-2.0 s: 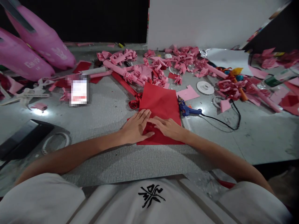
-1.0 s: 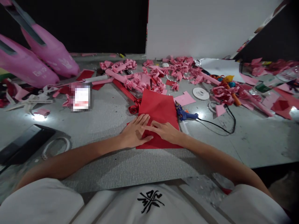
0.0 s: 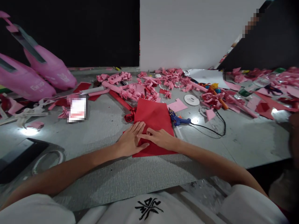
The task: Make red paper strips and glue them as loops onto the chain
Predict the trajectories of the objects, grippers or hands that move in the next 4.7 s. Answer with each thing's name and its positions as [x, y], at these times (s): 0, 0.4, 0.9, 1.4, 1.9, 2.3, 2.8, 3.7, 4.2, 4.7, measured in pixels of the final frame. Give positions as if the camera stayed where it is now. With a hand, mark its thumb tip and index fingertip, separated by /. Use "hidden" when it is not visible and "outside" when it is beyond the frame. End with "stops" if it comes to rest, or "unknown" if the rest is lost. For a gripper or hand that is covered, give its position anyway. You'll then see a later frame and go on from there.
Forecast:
left hand: [149, 144]/[146, 125] [149, 144]/[146, 125] [149, 144]/[146, 125] [150, 144]/[146, 124] [149, 144]/[146, 124] [150, 144]/[147, 125] [147, 134]/[146, 126] [145, 139]/[149, 134] [145, 140]/[147, 135] [142, 139]/[147, 135]
right hand: [150, 139]/[138, 134] [150, 138]/[138, 133] [152, 136]/[141, 132] [152, 136]/[148, 136] [151, 133]/[150, 135] [159, 120]/[161, 122] [146, 134]/[144, 136] [154, 126]/[152, 127] [156, 137]/[151, 127] [157, 132]/[152, 123]

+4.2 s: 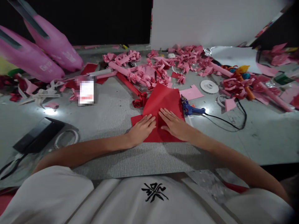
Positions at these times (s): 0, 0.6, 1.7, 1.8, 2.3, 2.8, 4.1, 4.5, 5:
large red paper sheet: [161, 113] [162, 112] [163, 113] [162, 114] [161, 113] [160, 112] [162, 131] [161, 130] [163, 128]
left hand: [154, 127]/[156, 122] [150, 126]/[155, 123] [152, 126]/[155, 118] [152, 127]/[155, 118] [156, 132]/[154, 118] [158, 135]/[154, 122] [151, 125]/[154, 115] [149, 119]/[148, 119] [146, 113]/[146, 116]
right hand: [165, 125]/[160, 114] [167, 120]/[162, 111] [197, 161]/[194, 150] [187, 152]/[181, 139] [189, 170]/[193, 164] [174, 138]/[165, 130] [166, 125]/[166, 118] [169, 116]/[168, 119] [173, 112]/[171, 114]

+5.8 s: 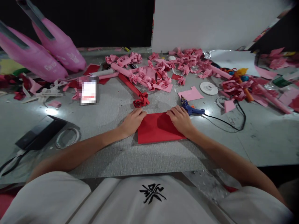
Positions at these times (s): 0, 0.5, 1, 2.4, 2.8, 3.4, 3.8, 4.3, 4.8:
large red paper sheet: [161, 128] [157, 128] [159, 128] [155, 127] [149, 119] [151, 120] [154, 119] stops
left hand: [144, 115]/[145, 117] [155, 132]/[147, 117] [157, 146]/[155, 119] [152, 144]/[156, 120] [150, 137]/[156, 127] [137, 134]/[152, 124] [152, 142]/[157, 131] [148, 147]/[144, 134] [144, 134]/[142, 134]
right hand: [170, 114]/[167, 114] [161, 129]/[167, 113] [159, 132]/[167, 114] [158, 122]/[159, 122] [157, 125]/[160, 129] [168, 128]/[173, 131] [168, 129]/[174, 134] [160, 131]/[163, 133] [176, 129]/[180, 132]

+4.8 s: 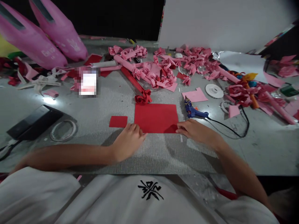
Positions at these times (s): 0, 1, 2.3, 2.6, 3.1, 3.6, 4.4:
large red paper sheet: [156, 118] [159, 121] [159, 122] [158, 122] [158, 122] [160, 122] [158, 125]
left hand: [144, 134]/[141, 133] [152, 143]/[161, 129] [151, 145]/[159, 138] [148, 142]/[143, 142] [146, 134]/[139, 134] [148, 138]/[149, 135] [151, 137]/[155, 134]
right hand: [177, 131]/[181, 134] [166, 140]/[156, 136] [166, 139]/[165, 139] [166, 139]/[165, 138] [167, 139]/[163, 138] [165, 140]/[162, 135] [162, 140]/[159, 137]

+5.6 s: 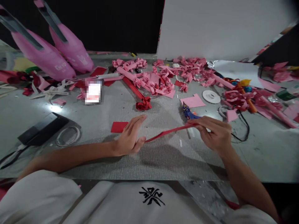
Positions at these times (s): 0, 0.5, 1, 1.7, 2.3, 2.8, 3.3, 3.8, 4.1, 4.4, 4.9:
large red paper sheet: [168, 131] [166, 136] [160, 138] [165, 124] [160, 138] [159, 145] [160, 149] [159, 149] [157, 141] stops
left hand: [145, 140]/[149, 119] [149, 153]/[159, 148] [149, 143]/[159, 138] [148, 126]/[141, 115] [155, 134]/[147, 138] [154, 133]/[154, 125] [153, 129]/[151, 125] [149, 133]/[157, 123] [152, 138]/[155, 127] stops
right hand: [195, 124]/[188, 121] [170, 146]/[163, 146] [176, 132]/[171, 128] [181, 119]/[178, 124] [171, 138]/[162, 126] [174, 138]/[166, 116] [178, 133]/[177, 117] [170, 130]/[166, 123] [167, 130]/[162, 121] [160, 143]/[157, 121] [159, 142]/[157, 119]

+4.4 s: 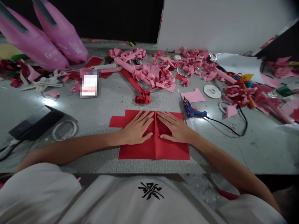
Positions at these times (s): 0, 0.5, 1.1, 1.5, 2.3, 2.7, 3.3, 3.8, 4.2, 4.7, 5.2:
large red paper sheet: [155, 135] [155, 134] [155, 135] [156, 135] [155, 136] [156, 136] [156, 132] [157, 131] [156, 126] stops
left hand: [152, 134]/[155, 120] [152, 134]/[155, 120] [152, 134]/[155, 121] [153, 134]/[155, 119] [153, 134]/[155, 119] [152, 133]/[154, 120] [154, 133]/[156, 114] [154, 134]/[155, 116] [153, 134]/[154, 113] unknown

